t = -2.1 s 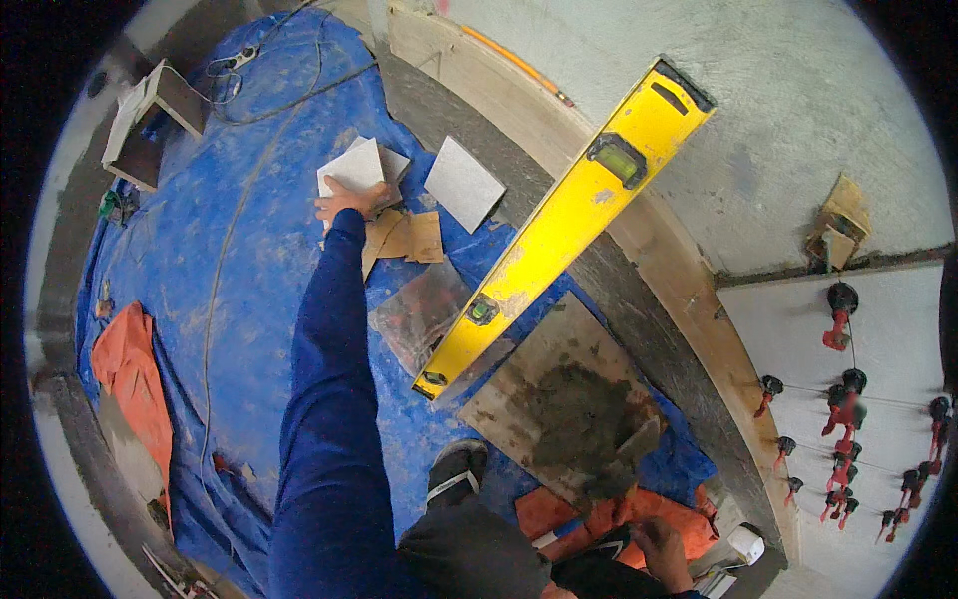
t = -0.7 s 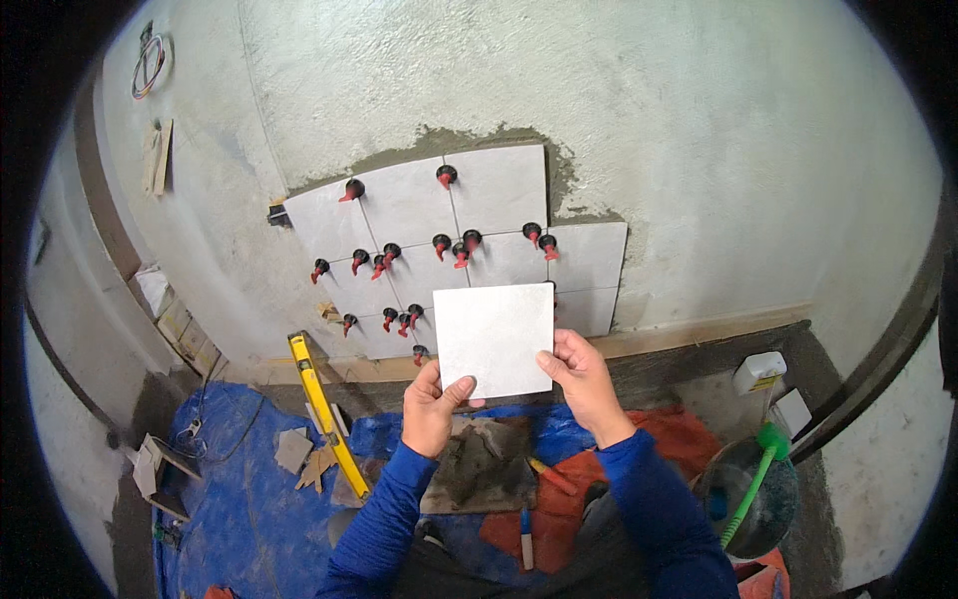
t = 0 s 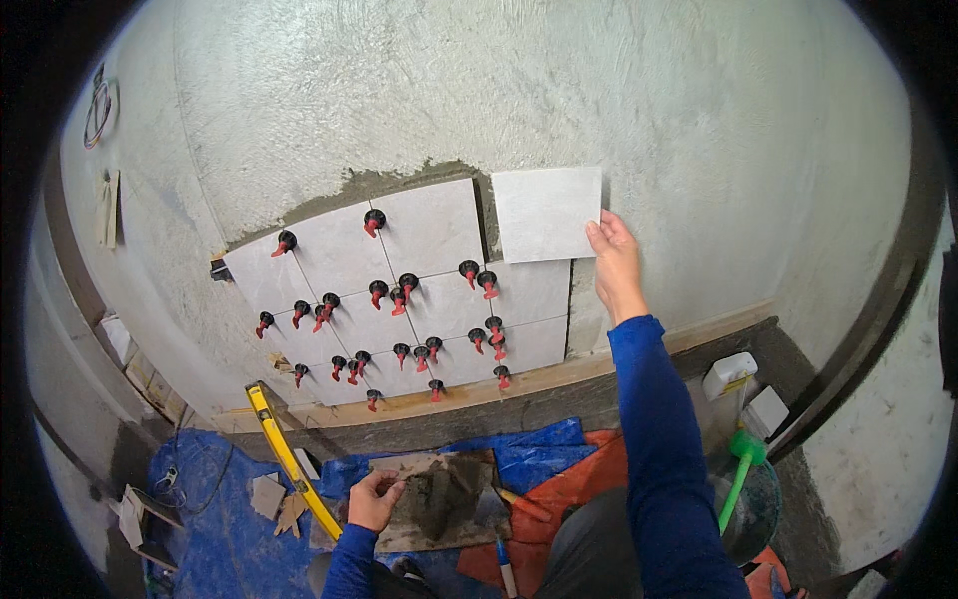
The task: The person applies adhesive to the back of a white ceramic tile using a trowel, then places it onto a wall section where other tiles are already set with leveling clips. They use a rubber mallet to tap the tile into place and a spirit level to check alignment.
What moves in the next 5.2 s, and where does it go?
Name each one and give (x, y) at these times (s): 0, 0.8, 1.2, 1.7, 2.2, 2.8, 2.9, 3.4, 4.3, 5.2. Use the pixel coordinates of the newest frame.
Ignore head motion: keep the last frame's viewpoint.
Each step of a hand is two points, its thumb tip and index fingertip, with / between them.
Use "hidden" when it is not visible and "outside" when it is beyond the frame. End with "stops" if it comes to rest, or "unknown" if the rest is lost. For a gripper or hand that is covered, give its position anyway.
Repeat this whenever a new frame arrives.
white square ceramic tile: (548, 214) (531, 214) (526, 214) (526, 214) (524, 213) (520, 212) stops
left hand: (401, 485)/(392, 476) (401, 486)/(394, 477) (405, 488)/(397, 480) (403, 490)/(396, 480) (406, 493)/(398, 484) (408, 494)/(402, 485) (407, 494)/(400, 485) (412, 344)/(407, 336) (471, 176)/(467, 169) (470, 174)/(463, 168)
right hand: (588, 223)/(589, 210) (566, 220)/(572, 210) (562, 221)/(571, 208) (564, 222)/(573, 204) (566, 220)/(572, 207) (566, 218)/(568, 207) (564, 217)/(567, 206) (564, 217)/(566, 207) (561, 218)/(561, 208) (561, 228)/(563, 210)

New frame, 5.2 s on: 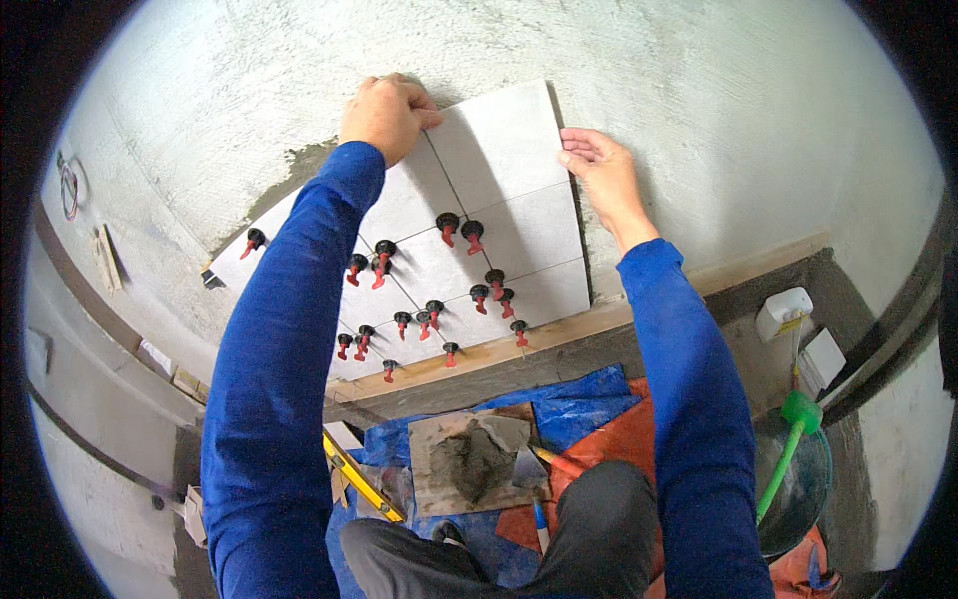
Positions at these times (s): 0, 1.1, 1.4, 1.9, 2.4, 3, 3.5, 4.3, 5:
white square ceramic tile: (498, 147) (506, 149) (515, 147) (528, 144) (573, 273) (308, 469) (289, 466) (299, 467) (340, 459)
trowel with blue and white handle: (537, 506) (537, 506) (537, 506) (537, 506) (537, 506) (537, 506) (542, 499) (473, 495) (362, 468)
left hand: (432, 116)/(425, 110) (429, 407)/(426, 398) (431, 476)/(425, 468) (434, 487)/(427, 480) (442, 498)/(417, 469) (272, 481)/(309, 436) (242, 481)/(284, 427) (258, 478)/(289, 434) (298, 460)/(317, 424)
right hand: (558, 156)/(559, 134) (563, 159)/(565, 139) (568, 156)/(569, 139) (566, 150)/(573, 140) (626, 283)/(626, 265) (475, 453)/(481, 444) (549, 520)/(559, 510) (487, 507)/(493, 508) (426, 468)/(404, 444)

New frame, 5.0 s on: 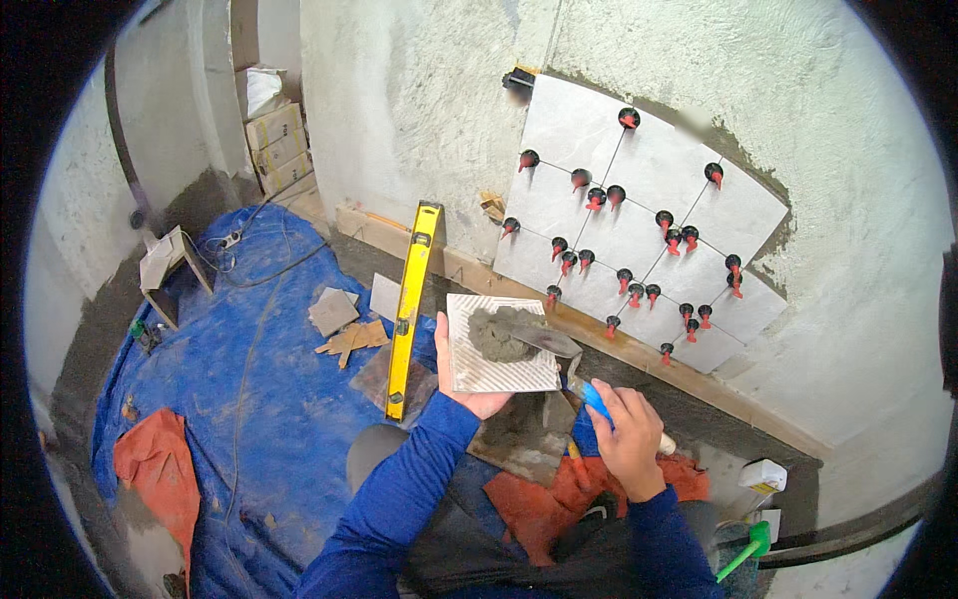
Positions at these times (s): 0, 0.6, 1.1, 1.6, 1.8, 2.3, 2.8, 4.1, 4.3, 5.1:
white square ceramic tile: (500, 344) (521, 365) (464, 325) (441, 323) (439, 325) (433, 329) (445, 330) (542, 371) (528, 358) (551, 367)
trowel with blue and white handle: (576, 377) (589, 398) (616, 404) (567, 441) (548, 480) (512, 445) (589, 364) (619, 411) (659, 423) (652, 363)
left hand: (440, 310)/(505, 295) (469, 325)/(531, 319) (403, 302)/(467, 283) (372, 301)/(436, 277) (369, 303)/(434, 278) (366, 307)/(423, 281) (382, 308)/(440, 281) (481, 331)/(535, 321) (462, 321)/(525, 309) (501, 324)/(566, 320)
right hand: (594, 409)/(599, 379) (589, 418)/(598, 393) (608, 422)/(621, 405) (571, 461)/(576, 455) (544, 483)/(549, 483) (507, 448)/(509, 457) (586, 405)/(598, 384) (625, 431)/(633, 410) (655, 443)/(667, 422) (688, 392)/(687, 353)

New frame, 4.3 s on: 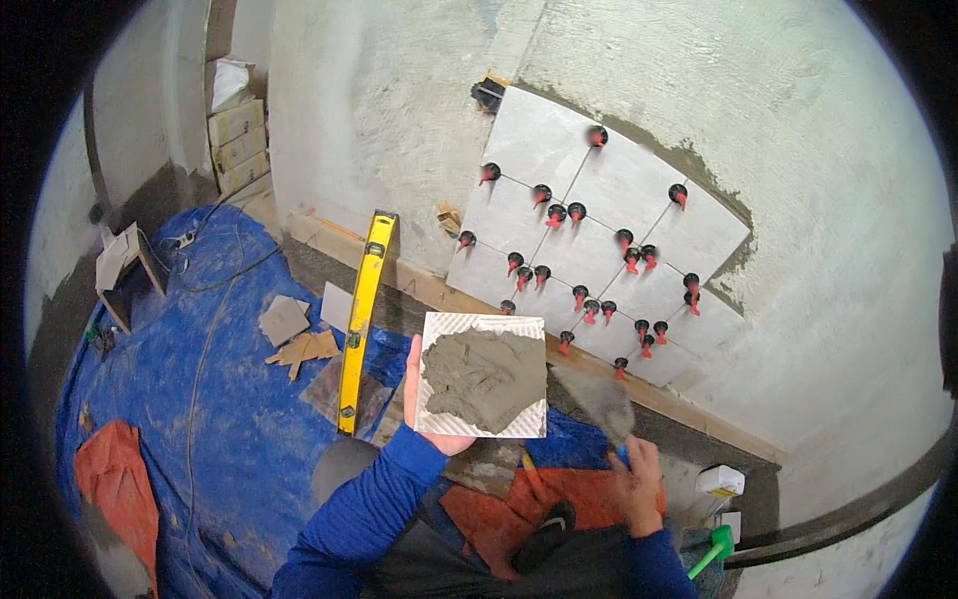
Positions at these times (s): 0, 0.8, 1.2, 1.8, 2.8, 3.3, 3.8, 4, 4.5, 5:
white square ceramic tile: (484, 376) (508, 386) (503, 385) (502, 381) (493, 376) (493, 363) (482, 360) (485, 364) (468, 354) (478, 367)
trowel with blue and white handle: (617, 439) (620, 384) (630, 390) (636, 399) (609, 430) (620, 426) (569, 447) (555, 447) (577, 479) (572, 473)
left hand: (416, 338)/(481, 326) (456, 342)/(522, 338) (436, 342)/(509, 333) (438, 340)/(502, 325) (438, 343)/(490, 324) (431, 334)/(487, 312) (425, 335)/(477, 309) (428, 340)/(475, 313) (405, 333)/(453, 303) (413, 337)/(465, 315)
right hand: (613, 457)/(624, 437) (649, 411)/(647, 373) (663, 420)/(664, 384) (668, 419)/(666, 394) (633, 452)/(632, 421) (644, 447)/(642, 416) (600, 468)/(594, 442) (581, 470)/(579, 439) (597, 507)/(602, 471) (582, 498)/(590, 466)

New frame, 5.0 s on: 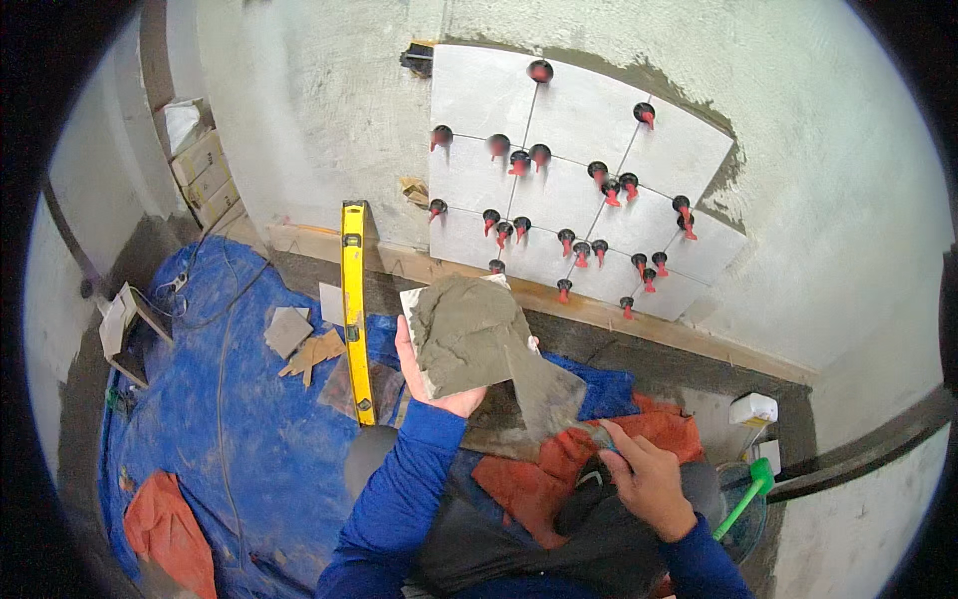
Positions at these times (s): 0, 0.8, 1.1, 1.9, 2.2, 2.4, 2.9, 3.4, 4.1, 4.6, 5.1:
white square ceramic tile: (469, 335) (493, 355) (478, 354) (477, 360) (491, 351) (494, 350) (483, 345) (533, 448) (522, 456) (529, 461) (551, 467)
trowel with blue and white handle: (587, 430) (632, 411) (679, 398) (680, 392) (617, 412) (625, 410) (684, 391) (678, 399) (679, 406) (698, 382) (643, 382)
left hand: (397, 319)/(445, 285) (425, 321)/(483, 299) (407, 319)/(464, 294) (410, 325)/(469, 303) (419, 317)/(471, 295) (428, 320)/(477, 297) (413, 313)/(484, 285) (491, 377)/(559, 383) (474, 387)/(541, 393) (492, 392)/(556, 410) (526, 401)/(583, 415)
right hand: (601, 455)/(604, 420) (670, 428)/(659, 400) (703, 423)/(697, 391) (712, 402)/(707, 380) (652, 427)/(645, 400) (662, 428)/(653, 400) (707, 415)/(711, 397) (698, 407)/(696, 387) (700, 414)/(691, 394) (710, 391)/(710, 370) (663, 394)/(658, 368)

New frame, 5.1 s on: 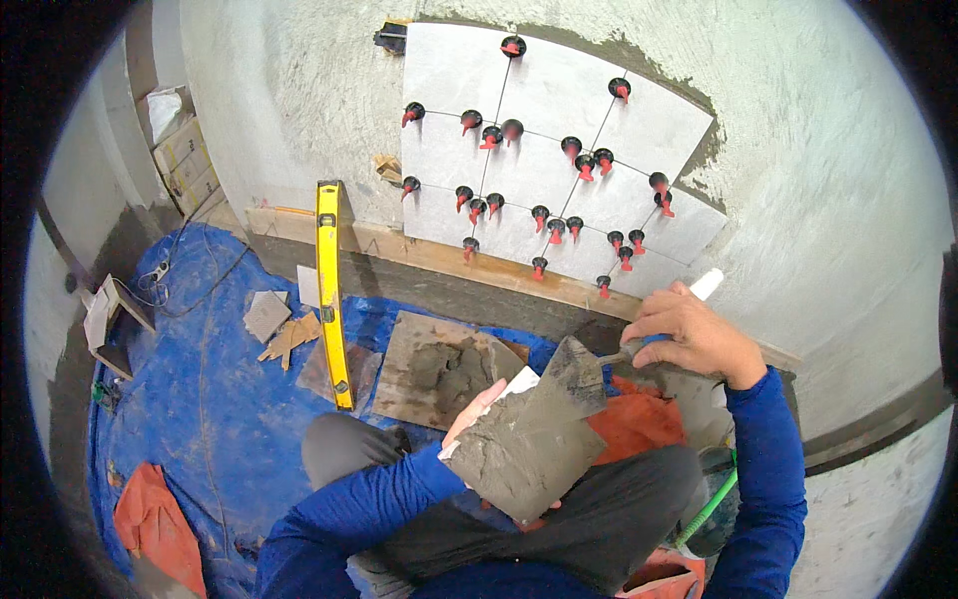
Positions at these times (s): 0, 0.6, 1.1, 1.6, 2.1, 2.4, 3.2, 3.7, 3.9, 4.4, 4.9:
white square ceramic tile: (524, 446) (498, 396) (498, 382) (497, 382) (499, 386) (494, 381) (512, 404) (517, 385) (494, 362) (500, 343) (524, 368)
trowel with blue and white handle: (617, 359) (647, 321) (625, 352) (607, 336) (610, 349) (602, 365) (586, 348) (598, 278) (616, 380) (610, 356) (633, 306)
left hand: (498, 378)/(556, 393) (455, 343)/(512, 341) (454, 326)/(526, 323) (453, 326)/(521, 325) (473, 331)/(523, 332) (466, 327)/(506, 323) (494, 347)/(535, 340) (478, 346)/(520, 335) (442, 331)/(486, 315) (434, 316)/(491, 295) (450, 324)/(520, 318)
right hand: (638, 372)/(633, 345) (672, 348)/(677, 317) (645, 372)/(645, 338) (632, 355)/(638, 321) (633, 355)/(639, 330) (619, 379)/(624, 345) (603, 352)/(613, 328) (637, 299)/(641, 301) (608, 387)/(600, 383) (617, 355)/(591, 352) (626, 328)/(631, 325)

